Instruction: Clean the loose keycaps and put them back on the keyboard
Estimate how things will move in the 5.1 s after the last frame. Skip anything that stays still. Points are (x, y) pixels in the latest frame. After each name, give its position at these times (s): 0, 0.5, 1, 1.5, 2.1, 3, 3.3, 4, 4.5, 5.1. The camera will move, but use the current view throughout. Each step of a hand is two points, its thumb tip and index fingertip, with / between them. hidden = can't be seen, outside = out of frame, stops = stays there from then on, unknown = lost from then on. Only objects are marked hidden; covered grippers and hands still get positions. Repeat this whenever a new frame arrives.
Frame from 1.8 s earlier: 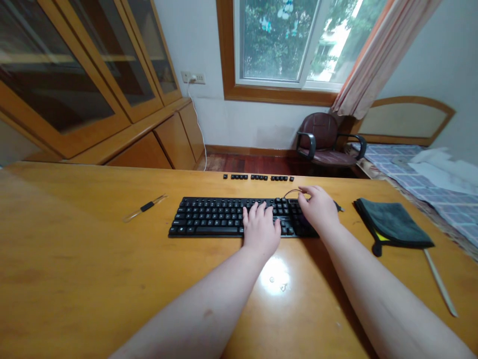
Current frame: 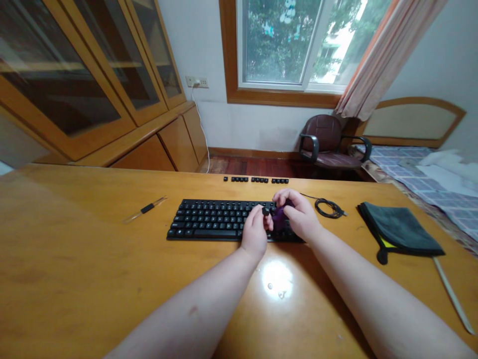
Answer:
purple cloth: (280, 217) (281, 213) (282, 219) (282, 211) (271, 219) (272, 221) (273, 216) (271, 216) stops
left hand: (265, 206)/(266, 216) (269, 212)/(277, 209) (266, 212)/(272, 211) (259, 208)/(265, 209) (265, 210)/(271, 203) (271, 212)/(278, 206) (268, 208)/(272, 204) (270, 209)/(272, 201) (275, 215)/(275, 208) (275, 220)/(276, 210)
right hand: (286, 212)/(284, 207) (288, 207)/(282, 199) (282, 209)/(278, 199) (284, 194)/(285, 200) (273, 222)/(263, 205) (273, 213)/(271, 215) (274, 207)/(271, 207) (272, 209)/(267, 204) (270, 210)/(269, 206) (272, 207)/(275, 211)

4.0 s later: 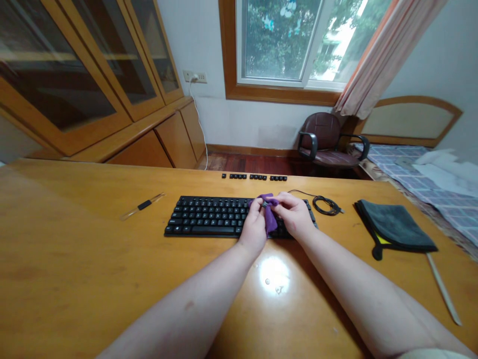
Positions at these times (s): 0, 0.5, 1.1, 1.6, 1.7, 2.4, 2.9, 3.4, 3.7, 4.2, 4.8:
purple cloth: (270, 213) (265, 214) (267, 215) (280, 205) (280, 207) (290, 210) hidden hidden hidden hidden hidden
black keycap: (265, 203) hidden hidden (268, 208) (268, 208) (276, 193) (272, 199) stops
left hand: (269, 206)/(270, 199) (273, 212)/(273, 205) (273, 217)/(274, 207) (266, 209)/(271, 212) (265, 209)/(271, 214) (264, 211)/(264, 202) (275, 220)/(270, 207) stops
right hand: (270, 206)/(266, 201) (268, 207)/(267, 203) (270, 204)/(273, 208) (285, 197)/(283, 200) (289, 199)/(285, 204) (277, 200)/(276, 194) (274, 201)/(271, 198) (274, 201)/(271, 200) (274, 201)/(271, 199) (275, 199)/(273, 196) (276, 201)/(270, 200)

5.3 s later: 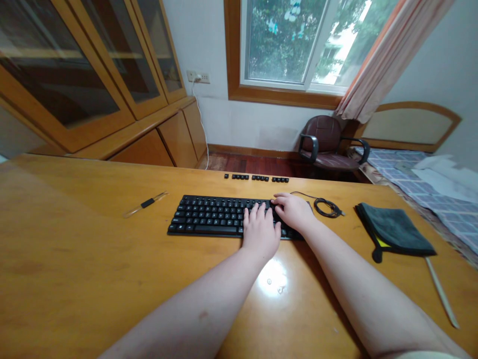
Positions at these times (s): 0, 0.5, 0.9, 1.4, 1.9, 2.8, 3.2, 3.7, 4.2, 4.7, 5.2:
black keyboard: (243, 216) (243, 216) (257, 216) (267, 214) stops
purple cloth: hidden hidden hidden hidden hidden hidden (288, 221) (283, 213) (269, 211) (281, 206) (281, 213)
black keycap: (287, 179) (287, 179) (287, 179) (287, 179) (287, 179) (277, 200) (272, 210) (273, 208) (259, 203) (259, 203) (263, 206)
left hand: (278, 223)/(271, 209) (279, 224)/(274, 212) (282, 226)/(282, 218) (283, 232)/(284, 220) (284, 232)/(284, 223) (269, 207)/(274, 217) (267, 207)/(271, 216) (268, 206)/(274, 206) (254, 203)/(261, 202) (255, 203)/(261, 205) (258, 204)/(265, 207)
right hand: (278, 205)/(272, 204) (272, 207)/(270, 199) (283, 206)/(282, 199) (294, 193)/(295, 192) (288, 181)/(288, 177) (277, 213)/(275, 208) (283, 204)/(278, 203) (287, 201)/(290, 190) (273, 216)/(271, 205) (284, 196)/(291, 202) (279, 204)/(285, 207)

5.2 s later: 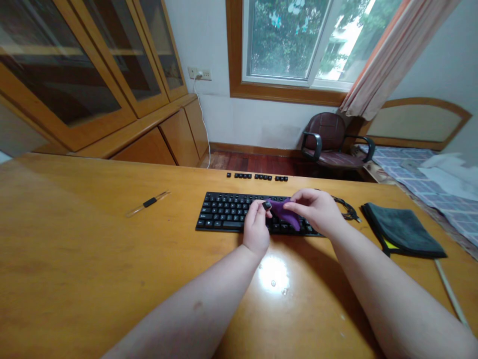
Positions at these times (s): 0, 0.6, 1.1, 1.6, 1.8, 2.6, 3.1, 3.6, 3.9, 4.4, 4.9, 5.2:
purple cloth: (286, 213) (282, 221) (282, 226) (282, 223) (285, 226) (284, 223) (285, 223) (284, 223) (280, 225) (281, 223) (290, 216) (296, 217)
black keycap: (267, 205) (270, 208) (271, 211) (271, 212) (274, 211) (273, 203) (275, 205) (273, 203) (274, 205) (277, 208) (281, 211) (277, 209)
left hand: (262, 204)/(269, 207) (271, 206)/(275, 214) (273, 208)/(279, 208) (275, 208)/(280, 210) (275, 208)/(279, 213) (273, 203)/(274, 204) (275, 206)/(277, 205) (273, 205)/(275, 204) (273, 209)/(279, 205) (274, 212)/(281, 209) (281, 210)/(284, 218) (275, 207)/(277, 217)
right hand: (284, 204)/(290, 207) (283, 203)/(277, 209) (276, 216)/(270, 208) (275, 217)/(273, 208) (277, 211)/(273, 208) (278, 206)/(272, 200) (280, 206)/(278, 203) (278, 206)/(277, 203) (276, 209)/(274, 204) (279, 205)/(280, 204) (295, 195)/(293, 197) (291, 203)/(285, 198)

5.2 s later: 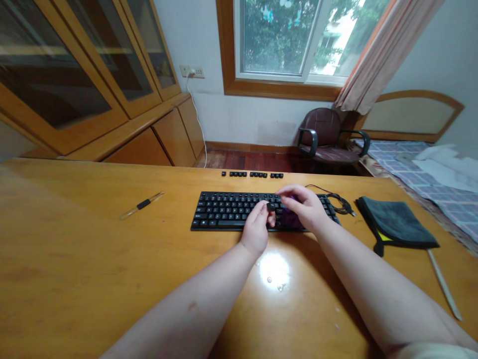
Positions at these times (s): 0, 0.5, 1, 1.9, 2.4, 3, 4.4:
purple cloth: (290, 213) (302, 193) hidden hidden hidden hidden (288, 216)
black keycap: (271, 206) (291, 180) (283, 193) stops
left hand: (268, 204)/(272, 214) (281, 217)/(281, 210) (283, 225)/(285, 216) (283, 224)/(284, 218) (283, 224)/(284, 218) (281, 224)/(284, 218) (273, 210)/(275, 220)
right hand: (284, 199)/(279, 195) (291, 184)/(289, 179) (285, 195)/(282, 192) (285, 195)/(283, 194) (289, 196)/(282, 195) (293, 190)/(288, 186) (279, 216)/(272, 211)

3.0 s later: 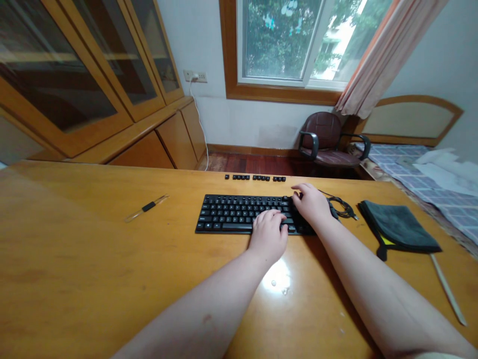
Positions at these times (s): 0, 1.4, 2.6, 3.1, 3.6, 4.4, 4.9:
purple cloth: hidden (292, 219) (287, 222) (279, 229) (279, 230) (279, 222) (280, 224)
black keycap: (284, 178) hidden (276, 211) (274, 212) (275, 214) (272, 206) (273, 208)
left hand: (285, 227)/(287, 221) (277, 213)/(279, 223) (278, 209)/(281, 210) (277, 213)/(281, 207) (278, 214)/(280, 208) (278, 208)/(278, 204) (278, 209)/(278, 207)
right hand: (296, 194)/(291, 189) (283, 219)/(276, 214) (284, 205)/(277, 200) (279, 218)/(277, 216) (279, 217)/(277, 216) (277, 213)/(278, 209) (280, 210)/(281, 213)

